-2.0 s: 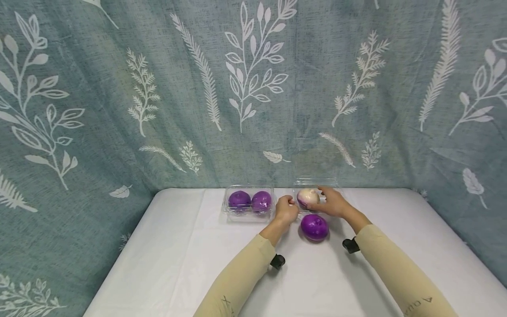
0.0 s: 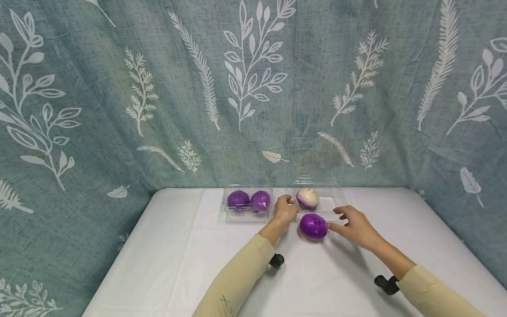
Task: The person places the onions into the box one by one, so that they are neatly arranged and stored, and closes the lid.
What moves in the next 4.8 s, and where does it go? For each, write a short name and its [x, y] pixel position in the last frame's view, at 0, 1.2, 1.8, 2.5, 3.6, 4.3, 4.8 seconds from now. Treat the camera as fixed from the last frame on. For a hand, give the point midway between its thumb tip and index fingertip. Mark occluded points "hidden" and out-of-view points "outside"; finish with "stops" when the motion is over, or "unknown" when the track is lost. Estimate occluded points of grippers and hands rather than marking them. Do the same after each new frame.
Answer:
purple onion: [313, 226] [313, 226] [313, 226] [321, 219] [334, 198] [332, 196] [330, 196]
right hand: [332, 214] [320, 222] [317, 221] [325, 214] [336, 194] [334, 193] [332, 194]

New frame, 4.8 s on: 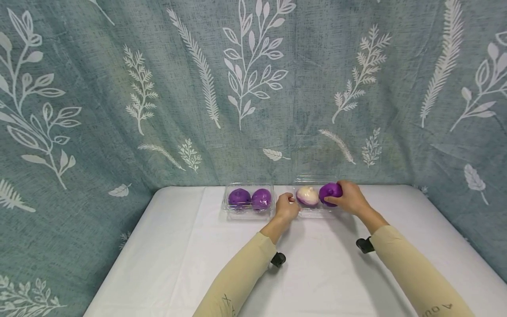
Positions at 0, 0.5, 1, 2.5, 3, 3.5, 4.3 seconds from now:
right hand: [333, 192] [333, 193] [332, 193] [348, 160] [350, 163] [353, 168] [356, 181]

